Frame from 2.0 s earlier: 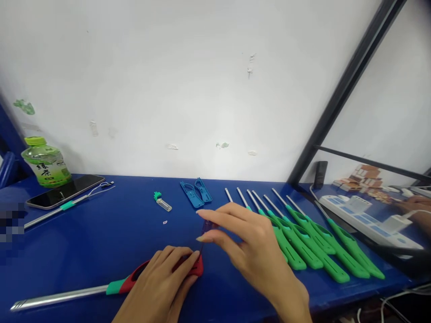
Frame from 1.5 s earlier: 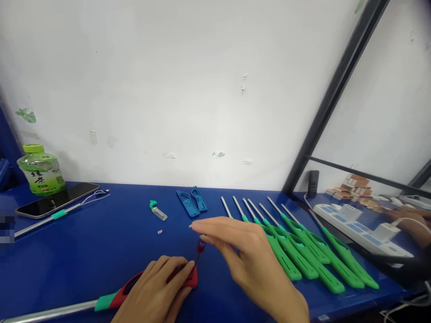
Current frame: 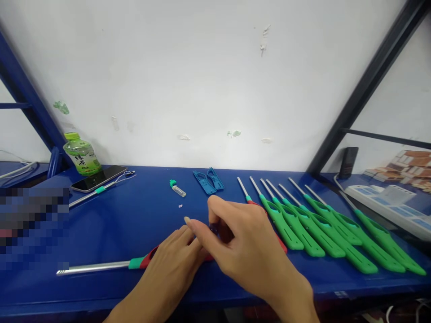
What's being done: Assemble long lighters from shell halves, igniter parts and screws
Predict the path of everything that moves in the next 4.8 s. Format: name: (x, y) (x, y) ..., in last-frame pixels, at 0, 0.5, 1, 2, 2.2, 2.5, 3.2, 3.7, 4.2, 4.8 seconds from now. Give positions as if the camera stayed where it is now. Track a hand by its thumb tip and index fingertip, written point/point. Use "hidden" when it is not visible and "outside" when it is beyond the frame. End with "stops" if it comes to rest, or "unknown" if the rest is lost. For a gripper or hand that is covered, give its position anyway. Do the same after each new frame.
red long lighter: (146, 262) (146, 260) (145, 260) (146, 259) (145, 259) (145, 259) (145, 260) (145, 260) (145, 259) (172, 249)
small screwdriver with purple handle: (215, 230) (213, 236) (215, 236) (216, 231) (219, 222) (218, 222) (220, 222) (214, 223) (219, 219) (314, 203)
left hand: (204, 243)/(213, 246) (208, 242)/(217, 245) (207, 241)/(214, 248) (209, 245)/(213, 254) (206, 243)/(212, 253) (207, 245)/(213, 252) (206, 245)/(214, 252) (205, 247)/(214, 252) (210, 258)/(215, 242) (237, 290)/(245, 276)
right hand: (190, 219)/(217, 234) (211, 227)/(204, 235) (207, 222)/(202, 213) (205, 216)/(228, 225) (200, 221)/(218, 221) (204, 223)/(218, 229) (194, 222)/(229, 228) (205, 221)/(209, 227) (191, 224)/(217, 224) (319, 171)/(344, 192)

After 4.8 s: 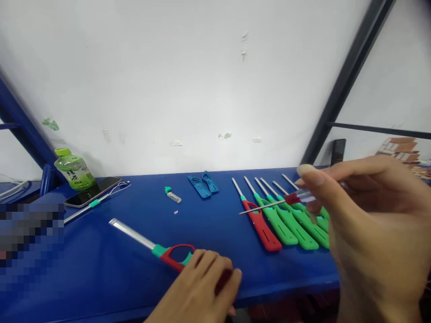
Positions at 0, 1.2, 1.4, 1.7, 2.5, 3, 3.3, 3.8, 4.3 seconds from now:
red long lighter: (168, 257) (239, 210) stops
small screwdriver with purple handle: (288, 199) (194, 221) (191, 228) stops
blue lighter shell half: (211, 183) (211, 183) (211, 183) (211, 183) (208, 177) (191, 260) stops
blue lighter shell half: (199, 187) (199, 187) (199, 187) (199, 187) (191, 187) stops
metal nozzle tube with green collar and wires: (94, 204) (94, 204) (71, 204) (77, 200) hidden (100, 256) (117, 258) (121, 260) (118, 265)
left hand: (234, 291)/(241, 276) (120, 200)/(119, 193) (102, 201)/(98, 196) (105, 203)/(100, 198) (105, 192)/(107, 193) (134, 256)/(146, 249) (142, 261)/(153, 253) (142, 262)/(152, 259) (142, 264)/(150, 260)
right hand: (293, 169)/(316, 187) (204, 223)/(197, 222) (200, 233)/(194, 227) (203, 207)/(205, 207) (219, 182)/(221, 188) (208, 245)/(207, 255) (205, 264)/(204, 249) (204, 265)/(203, 254) (204, 266)/(204, 253)

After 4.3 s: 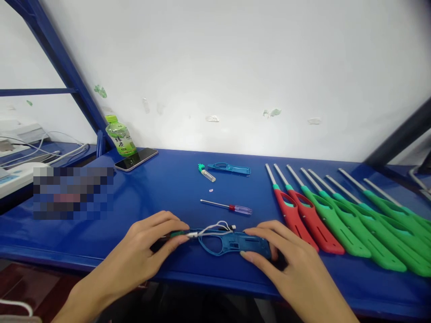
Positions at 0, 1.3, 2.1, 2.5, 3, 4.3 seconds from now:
metal nozzle tube with green collar and wires: (177, 234) (178, 230) (178, 229) (178, 228) (179, 228) (194, 226)
left hand: (185, 232)/(192, 230) (177, 230)/(195, 229) (176, 230)/(197, 231) (175, 230)/(195, 232) (175, 230)/(197, 231) (211, 228)/(216, 234)
right hand: (244, 249)/(243, 236) (245, 248)/(244, 236) (242, 230)/(235, 222) (240, 230)/(236, 229) (238, 229)/(235, 232) (240, 240)/(236, 242)

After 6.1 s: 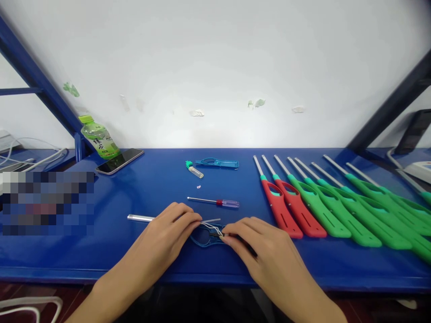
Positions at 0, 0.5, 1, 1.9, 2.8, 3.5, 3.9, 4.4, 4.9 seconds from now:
small green plastic trigger: (189, 163) (189, 163) (189, 163) (182, 170) (196, 228) (195, 228) (197, 231) (199, 234) (201, 234)
left hand: (197, 220)/(203, 222) (194, 224)/(203, 225) (192, 206)/(200, 204) (183, 171)/(184, 164) (192, 220)/(205, 222) (199, 228)/(210, 223) (197, 227)/(204, 234) (187, 224)/(196, 230) (191, 225)/(197, 231)

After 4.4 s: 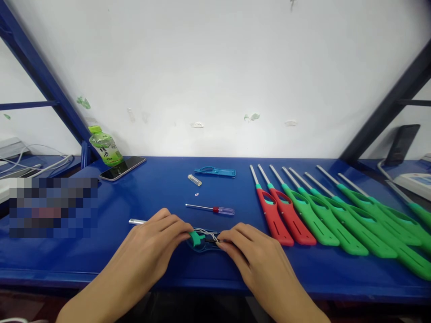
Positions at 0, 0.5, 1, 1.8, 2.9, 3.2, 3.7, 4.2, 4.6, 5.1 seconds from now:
metal nozzle tube with green collar and wires: (170, 227) (171, 227) (172, 227) (170, 228) (175, 223) stops
small green plastic trigger: (196, 239) (198, 239) (199, 239) (205, 239) stops
left hand: (185, 229)/(193, 235) (189, 230)/(193, 237) (189, 229)/(192, 235) (194, 230)/(200, 235) (190, 226)/(206, 228) (191, 227)/(205, 228) (192, 229)/(205, 230) (200, 239)/(209, 236) (199, 240)/(206, 236) (188, 238)/(206, 239)
right hand: (221, 239)/(217, 244) (222, 240)/(217, 244) (222, 241)/(216, 244) (224, 239)/(218, 246) (222, 246)/(216, 247) stops

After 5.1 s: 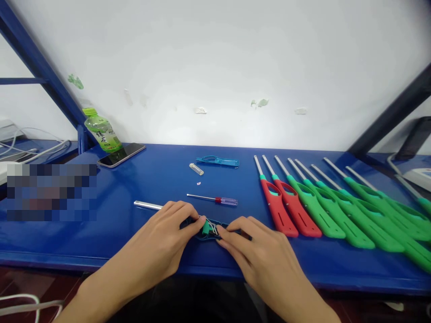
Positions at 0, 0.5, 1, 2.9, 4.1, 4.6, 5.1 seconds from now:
metal nozzle tube with green collar and wires: (178, 214) (178, 217) (173, 216) hidden (167, 228) stops
small clear gas cartridge: (197, 169) (197, 169) (197, 169) (197, 169) (193, 168) (203, 158) (202, 173)
left hand: (189, 226)/(207, 228) (197, 226)/(205, 232) (189, 221)/(205, 217) unknown
right hand: (224, 237)/(216, 234) (224, 239)/(213, 237) (226, 238)/(217, 234) (225, 236)/(217, 234) (194, 166)/(198, 160) (200, 174)/(202, 164) (198, 183)/(199, 175)

